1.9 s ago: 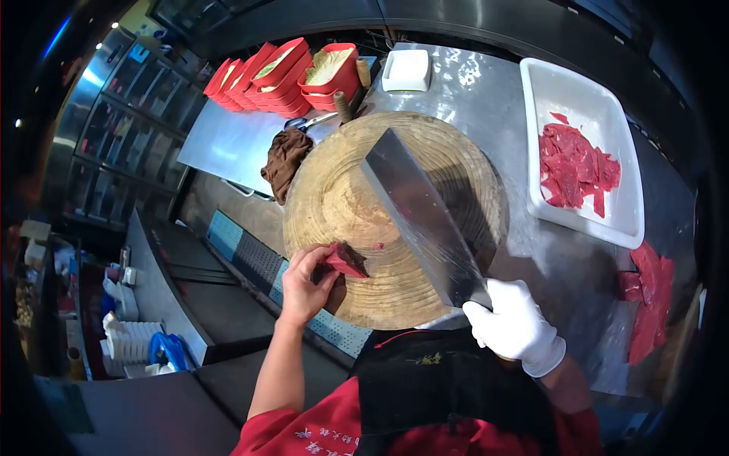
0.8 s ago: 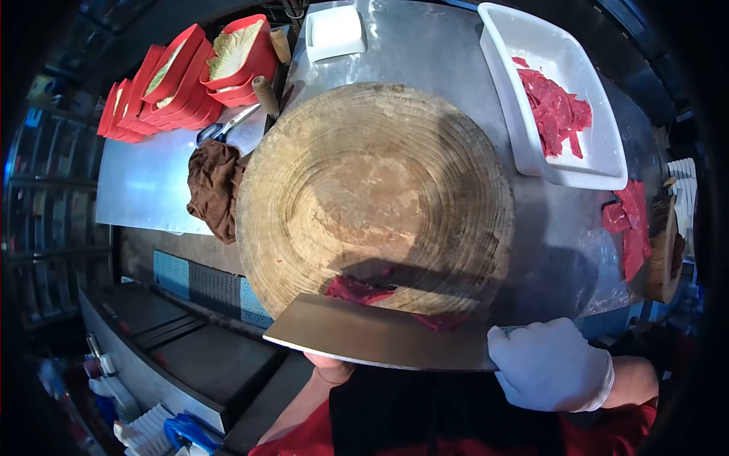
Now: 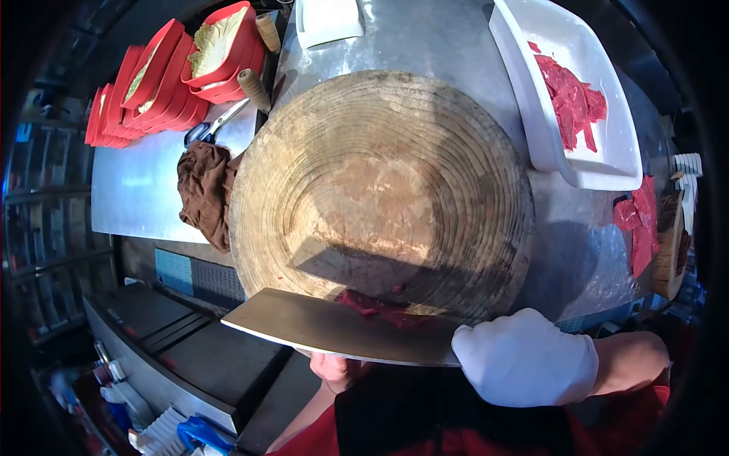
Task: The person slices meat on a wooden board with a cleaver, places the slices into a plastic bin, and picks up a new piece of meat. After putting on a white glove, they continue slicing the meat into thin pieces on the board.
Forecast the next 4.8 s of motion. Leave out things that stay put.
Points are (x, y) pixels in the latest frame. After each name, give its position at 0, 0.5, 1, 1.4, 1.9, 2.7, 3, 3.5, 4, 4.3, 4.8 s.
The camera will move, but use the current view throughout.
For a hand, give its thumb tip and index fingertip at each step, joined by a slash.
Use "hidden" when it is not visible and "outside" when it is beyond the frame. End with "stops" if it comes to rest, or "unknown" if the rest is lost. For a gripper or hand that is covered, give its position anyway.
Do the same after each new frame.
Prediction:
steel cleaver: (342, 329) (290, 309) (380, 363) (374, 362) (374, 349) (345, 323) (371, 352) (353, 357) (356, 344) (309, 319) (392, 305)
left hand: (367, 337)/(349, 327) (359, 328)/(348, 326) (363, 334)/(353, 334) (365, 338)/(348, 325) (363, 337)/(351, 330) (357, 326)/(350, 330) (361, 330)/(351, 329) (369, 339)/(352, 332) (361, 342)/(348, 329) (353, 328)/(349, 320) (356, 325)/(346, 327)
right hand: (480, 362)/(486, 356) (402, 357)/(408, 348) (512, 391)/(517, 380) (502, 391)/(506, 374) (506, 382)/(513, 374) (460, 358)/(465, 349) (510, 378)/(516, 373) (485, 382)/(491, 374) (484, 377)/(490, 373) (434, 364)/(439, 357) (509, 351)/(513, 344)

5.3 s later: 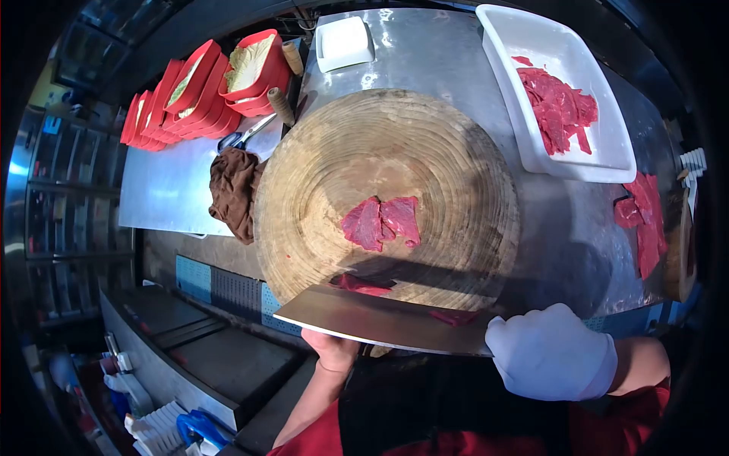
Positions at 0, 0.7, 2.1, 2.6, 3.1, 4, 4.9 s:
steel cleaver: (385, 321) (347, 295) (389, 302) (336, 285) (299, 257) (368, 294) (380, 306)
left hand: (357, 309)/(346, 301) (348, 306)/(343, 293) (367, 297)/(359, 284) (368, 297)/(360, 288) (370, 300)/(361, 294) (362, 302)/(356, 290) (361, 303)/(353, 294)
right hand: (502, 354)/(506, 342) (465, 337)/(469, 327) (494, 346)/(506, 343) (450, 328)/(455, 321) (394, 311)/(401, 303) (463, 338)/(474, 332) (477, 348)/(487, 343)

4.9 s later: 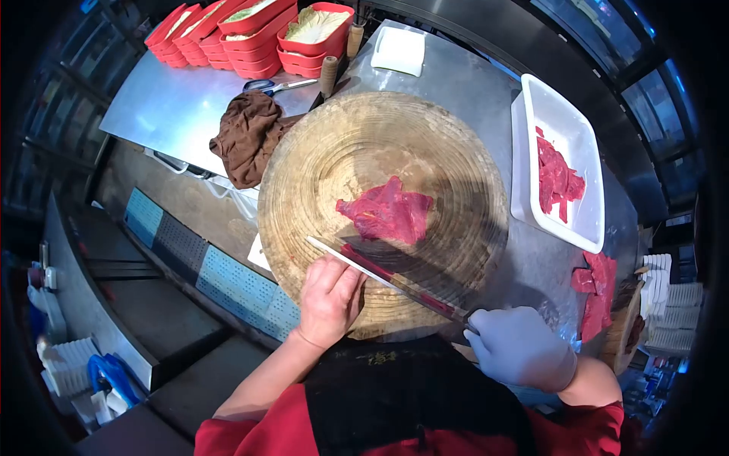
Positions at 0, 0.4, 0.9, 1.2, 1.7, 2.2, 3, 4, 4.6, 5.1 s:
steel cleaver: (385, 280) (308, 201) (373, 276) (304, 234) (374, 218) (347, 269) (361, 275) (362, 277) (317, 214) (326, 261)
small chunk of red meat: (363, 263) (359, 262) (360, 263) (360, 266) (360, 265) (357, 265) (351, 265) (349, 263) (347, 270) (342, 267)
left hand: (362, 275)/(361, 262) (361, 277)/(361, 268) (358, 280)/(360, 266) (358, 278)/(358, 269) (355, 281)/(355, 269) (350, 282)/(356, 264) (347, 277)/(348, 266) (343, 275)/(343, 265) (341, 280)/(340, 273) (339, 279)/(338, 269)
right hand: (469, 335)/(479, 332) (377, 269)/(383, 261) (453, 330)/(466, 329) (388, 282)/(404, 280) (443, 285)/(451, 286) (443, 326)/(447, 323) (451, 326)/(461, 325) (446, 331)/(462, 328) (392, 277)/(404, 273) (412, 315)/(424, 314)

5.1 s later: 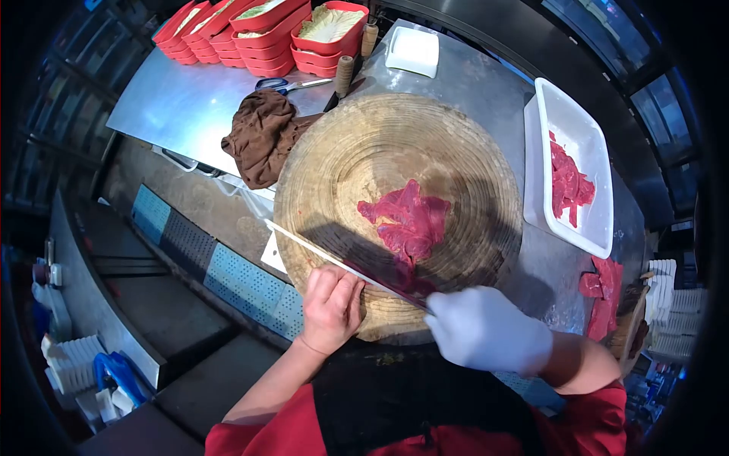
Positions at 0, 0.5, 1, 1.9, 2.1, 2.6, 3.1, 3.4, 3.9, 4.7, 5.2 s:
steel cleaver: (346, 266) (356, 271) (311, 229) (340, 259) (322, 246) (435, 213) (511, 260) (433, 264) (592, 302) (578, 376) (585, 382)
bunch of thin meat slices: (407, 223) (407, 223) (407, 223) (407, 223) (407, 223) (407, 223) (427, 232) (430, 223) (646, 204) hidden hidden
thick wedge of red meat: (590, 285) (590, 285) (590, 285) (590, 285) (590, 285) (590, 285) (590, 285) (590, 285) (590, 285) (591, 283) (592, 324)
left hand: (357, 283)/(357, 273) (357, 284)/(354, 280) (356, 287)/(356, 283) (350, 283)/(350, 279) (351, 282)/(350, 280) (359, 288)/(355, 285) (426, 271)/(434, 207) (432, 255)/(431, 192) (643, 223)/(654, 193) (584, 295)/(591, 273) (596, 330)/(588, 321)
right hand: (431, 320)/(442, 319) (445, 329)/(461, 326) (383, 284)/(396, 276) (422, 315)/(436, 314) (396, 298)/(414, 293) (476, 258)/(477, 266) (512, 319)/(508, 324) (435, 323)/(433, 327) (540, 377)/(537, 379) (556, 406)/(550, 409) (564, 409)/(562, 408)

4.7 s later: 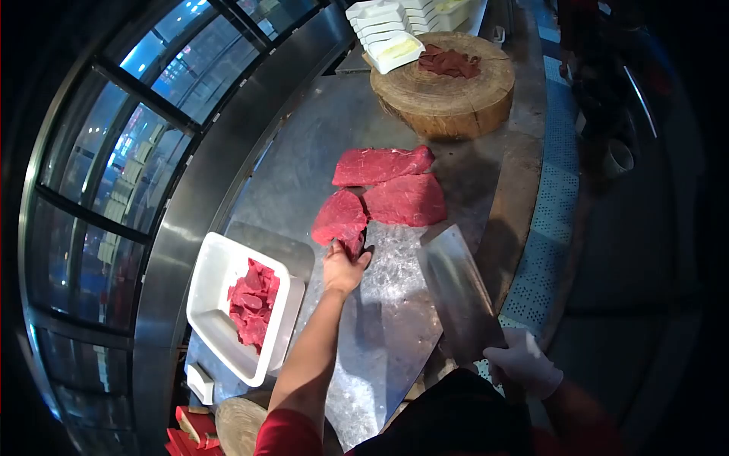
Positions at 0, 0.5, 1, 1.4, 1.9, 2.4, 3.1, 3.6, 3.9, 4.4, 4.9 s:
steel cleaver: (458, 292) (473, 274) (307, 351) (225, 433) outside outside outside outside outside outside outside
thick wedge of red meat: (351, 243) (367, 292) (282, 419) outside outside outside outside outside outside outside outside
left hand: (364, 255)/(338, 247) (365, 300)/(376, 280) (268, 428)/(274, 403) outside outside outside outside outside outside outside outside
right hand: (485, 353)/(490, 358) (498, 336)/(496, 338) (361, 382)/(358, 384) (277, 448)/(280, 442) outside/(275, 452) outside/(277, 447) outside outside outside/(277, 451) outside outside

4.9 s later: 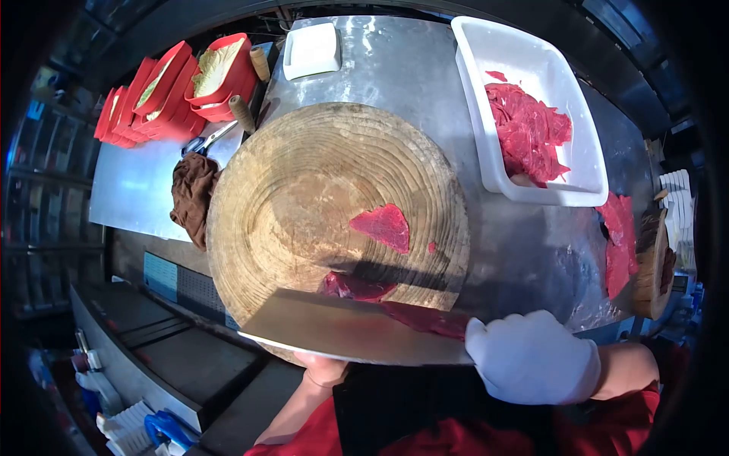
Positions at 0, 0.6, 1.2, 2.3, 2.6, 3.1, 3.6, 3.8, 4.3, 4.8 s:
steel cleaver: (355, 329) (310, 302) (333, 328) (335, 281) (348, 331) (329, 317) (333, 261) (334, 327) (329, 319) (313, 260)
thick wedge of red meat: (357, 287) (346, 283) (358, 289) (350, 300) (357, 290) (353, 287) (348, 297) (354, 290) (349, 289) (345, 299)
left hand: (355, 325)/(343, 314) (352, 322)/(339, 308) (352, 319)/(345, 312) (350, 308)/(342, 307) (351, 321)/(344, 317) (349, 328)/(339, 319) (346, 312)/(343, 312) (348, 322)/(342, 317) (355, 321)/(341, 320) (346, 314)/(341, 313)
right hand: (485, 355)/(485, 339) (420, 329)/(426, 320) (464, 352)/(466, 343) (440, 315)/(441, 310) (473, 355)/(475, 340) (453, 342)/(458, 334) (434, 313)/(442, 308) (463, 357)/(466, 351) (450, 348)/(457, 344) (418, 317)/(423, 312)

